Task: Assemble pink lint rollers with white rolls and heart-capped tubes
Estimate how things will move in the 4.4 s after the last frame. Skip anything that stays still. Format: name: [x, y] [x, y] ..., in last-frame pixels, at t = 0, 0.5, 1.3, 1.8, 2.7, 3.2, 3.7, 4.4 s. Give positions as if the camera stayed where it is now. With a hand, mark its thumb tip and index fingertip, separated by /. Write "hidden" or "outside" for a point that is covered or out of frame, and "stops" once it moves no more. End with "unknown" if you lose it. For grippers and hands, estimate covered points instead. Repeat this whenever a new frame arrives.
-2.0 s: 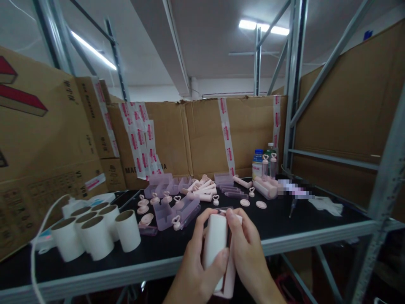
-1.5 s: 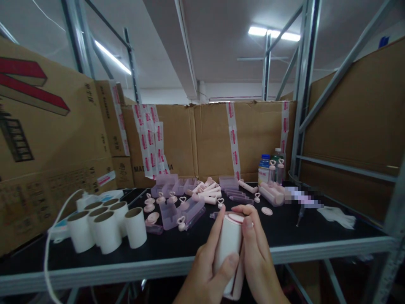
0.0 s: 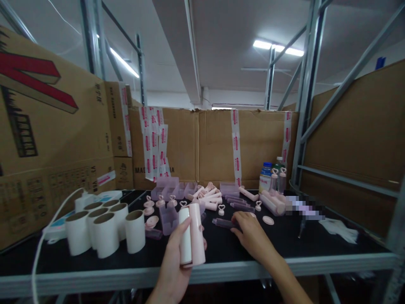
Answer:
pink lint roller head with white roll: [192, 236] [190, 241] [196, 249] [200, 248] [213, 296] [192, 283] [180, 248] [184, 258]
translucent purple handle tube: [226, 224] hidden [232, 245] [243, 242] [196, 255] [167, 248] [195, 256] [190, 271]
pink heart cap: [221, 209] [221, 209] [221, 209] [221, 209] [221, 209] [223, 212] [229, 234] [235, 249]
left hand: [191, 220]/[196, 222] [199, 224]/[195, 221] [213, 237]/[211, 230] [211, 232]/[217, 235] [218, 249]/[220, 251] [201, 229]/[204, 232] [221, 249]/[222, 251] [229, 262]/[230, 267]
right hand: [236, 229]/[231, 224] [248, 230]/[240, 228] [241, 230]/[240, 247] [239, 227]/[248, 250] [236, 221]/[232, 234] [223, 214]/[222, 213] [230, 227]/[230, 233] [236, 245]/[238, 255]

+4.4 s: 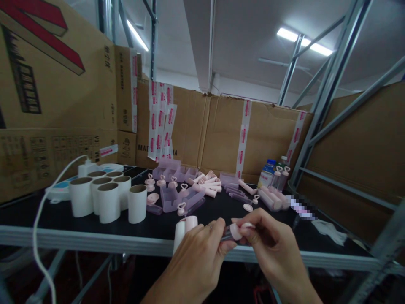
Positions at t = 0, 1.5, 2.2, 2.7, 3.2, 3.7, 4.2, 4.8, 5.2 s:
pink lint roller head with white roll: [185, 232] [176, 232] [170, 207] [189, 212] [207, 221] [212, 225] [218, 226] [239, 239] [222, 244]
translucent purple handle tube: [226, 233] [163, 193] [138, 188] [162, 199] [182, 205] [187, 207] [194, 208] [213, 216] [215, 207]
pink heart cap: [240, 230] [151, 163] [108, 175] [135, 192] [155, 196] [160, 197] [164, 195] [184, 203] [202, 180]
translucent purple roller cover: [192, 198] [192, 194] [233, 190] [213, 231] [224, 230] [228, 235] [237, 240] [245, 243] [223, 253]
left hand: [229, 242]/[229, 246] [172, 186]/[163, 188] [149, 178]/[145, 183] [164, 190]/[162, 197] [183, 198]/[177, 204] [189, 199]/[180, 205] [192, 199]/[182, 206] [208, 212]/[196, 218] [214, 205]/[204, 202]
right hand: [241, 227]/[240, 236] [202, 197]/[198, 195] [242, 182]/[246, 171] [212, 205]/[210, 206] [226, 204]/[226, 199] [230, 208]/[229, 201] [237, 214]/[238, 202] [240, 218]/[239, 207] [225, 251]/[221, 209]

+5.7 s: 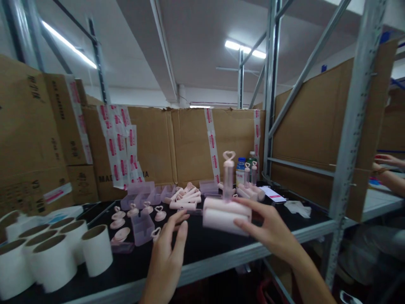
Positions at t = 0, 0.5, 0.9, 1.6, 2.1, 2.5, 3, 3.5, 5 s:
pink lint roller head with white roll: [227, 216] [269, 185] [252, 193] [239, 205] [239, 202] stops
translucent purple handle tube: [228, 183] [286, 165] [262, 173] [242, 188] [241, 185] stops
pink heart cap: [229, 160] [304, 147] [269, 159] [242, 175] [243, 173] stops
translucent purple roller cover: [227, 222] [266, 189] [250, 197] [237, 208] [237, 204] stops
pink round end plug: hidden hidden hidden [223, 221] [210, 223] [210, 223] [210, 223] [210, 223] [192, 229]
white adhesive roll: [97, 251] [97, 251] [97, 251] [97, 251] [97, 251] [97, 251] [93, 244] [98, 253] [182, 264]
left hand: [188, 221]/[190, 211] [248, 206]/[243, 193] [240, 211]/[238, 202] [221, 209]/[224, 203] [161, 224]/[167, 220] [138, 235]/[141, 227] [116, 236]/[120, 233] [105, 237]/[81, 249] [190, 241]/[191, 227]
right hand: [237, 221]/[233, 201] [275, 188]/[280, 180] [256, 194]/[261, 187] [243, 210]/[243, 200] [242, 206]/[243, 200] [240, 205]/[242, 200] [203, 215]/[200, 213] [175, 245]/[169, 238] [200, 257]/[195, 221]

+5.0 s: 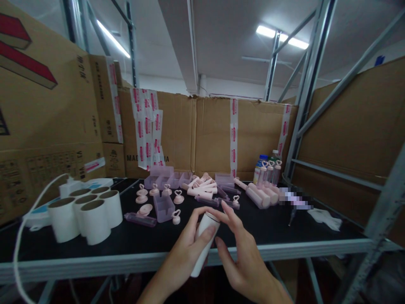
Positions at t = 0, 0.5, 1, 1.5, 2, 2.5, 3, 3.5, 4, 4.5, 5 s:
pink round end plug: [213, 215] [213, 217] [190, 203] [171, 205] [174, 205] [185, 204] [211, 211] [211, 208] [174, 193] [172, 192] [156, 187]
pink round end plug: hidden hidden [229, 213] [218, 237] [209, 233] [213, 240] [207, 276] [205, 267] [168, 244] [162, 243] [153, 238]
white adhesive roll: [204, 245] [205, 249] [187, 227] [184, 217] [189, 219] [198, 223] [209, 243] [208, 237] [171, 218] [168, 217] [155, 212]
left hand: [216, 225]/[213, 213] [215, 221]/[214, 214] [190, 209]/[190, 206] [181, 206]/[181, 203] [186, 207]/[184, 205] [196, 209]/[190, 210] [217, 221]/[212, 212] [217, 221]/[207, 206] [172, 203]/[170, 193] [167, 203]/[172, 201] [152, 201]/[155, 193]
right hand: [223, 242]/[223, 207] [226, 234]/[226, 205] [228, 226]/[225, 215] [223, 257]/[215, 247] [217, 234]/[210, 230] [211, 240]/[215, 223] [204, 288]/[219, 205] [200, 278]/[218, 206] [239, 216]/[235, 205] [233, 211]/[232, 204] [225, 208]/[225, 203]

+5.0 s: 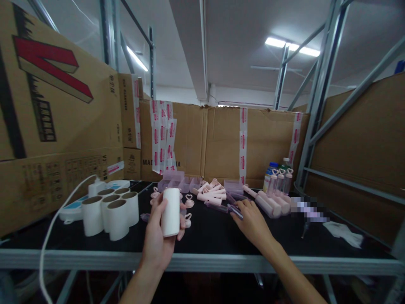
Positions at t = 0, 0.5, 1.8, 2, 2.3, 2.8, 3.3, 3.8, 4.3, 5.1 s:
pink round end plug: [172, 189] [155, 191] [185, 200] [192, 202] [201, 206] [209, 207] [219, 213] [229, 216] [231, 219] [240, 225]
pink round end plug: [170, 236] [164, 233] [195, 244] [203, 249] [212, 257] hidden hidden hidden hidden hidden
white adhesive roll: [171, 212] [159, 211] [190, 222] [197, 226] [206, 231] [213, 235] [224, 244] [233, 251] [235, 255] [240, 258]
pink roller frame: [212, 197] [205, 195] [224, 216] [219, 232] [221, 232] [227, 234] [238, 244] [248, 253] [249, 256] [254, 256]
left hand: [170, 201]/[172, 194] [158, 201]/[159, 197] [185, 210]/[185, 205] [191, 214]/[191, 208] [200, 216]/[198, 210] [213, 219]/[206, 211] [230, 229]/[219, 212] [241, 237]/[229, 218] [246, 241]/[235, 223] [252, 255]/[240, 220]
right hand: [235, 213]/[235, 208] [206, 197]/[208, 192] [221, 199]/[216, 209] [218, 211]/[213, 225] [221, 212]/[214, 226] [227, 213]/[220, 226] [237, 214]/[228, 221] [248, 217]/[237, 227] [249, 217]/[239, 228] [251, 224]/[240, 226]

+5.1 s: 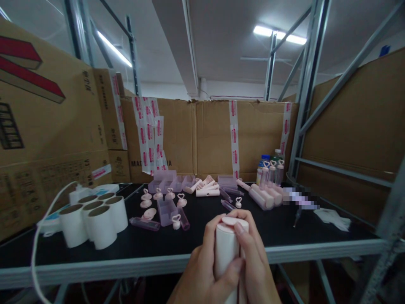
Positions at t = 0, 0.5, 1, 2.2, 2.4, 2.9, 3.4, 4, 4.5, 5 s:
white adhesive roll: [227, 260] [223, 261] [206, 248] [174, 234] [175, 238] [182, 243] [199, 250] [181, 288] [172, 245] [177, 249]
pink roller frame: [241, 258] [239, 260] [218, 244] [188, 233] [189, 236] [196, 244] [211, 252] [192, 280] [205, 289] [187, 241]
translucent purple handle tube: [228, 206] [228, 206] [228, 206] [224, 225] [225, 227] [229, 237] [239, 233] [196, 221] [219, 235] [230, 244]
pink heart cap: [239, 203] [239, 203] [239, 203] [239, 203] [239, 203] [239, 203] [239, 203] [239, 203] [242, 212] [246, 232]
left hand: [239, 256]/[228, 220] [230, 247]/[219, 213] [213, 225]/[210, 213] [186, 212]/[183, 207] [188, 213]/[187, 210] [196, 218]/[194, 216] [206, 223]/[199, 205] [209, 227]/[204, 242] [218, 243]/[215, 251] [224, 252]/[224, 258]
right hand: [237, 224]/[228, 226] [240, 223]/[227, 206] [223, 227]/[216, 210] [239, 231]/[233, 219] [240, 233]/[234, 221] [239, 250]/[235, 238] [242, 238]/[242, 228] [240, 200]/[235, 189] [244, 205]/[245, 218] [244, 223]/[248, 247]

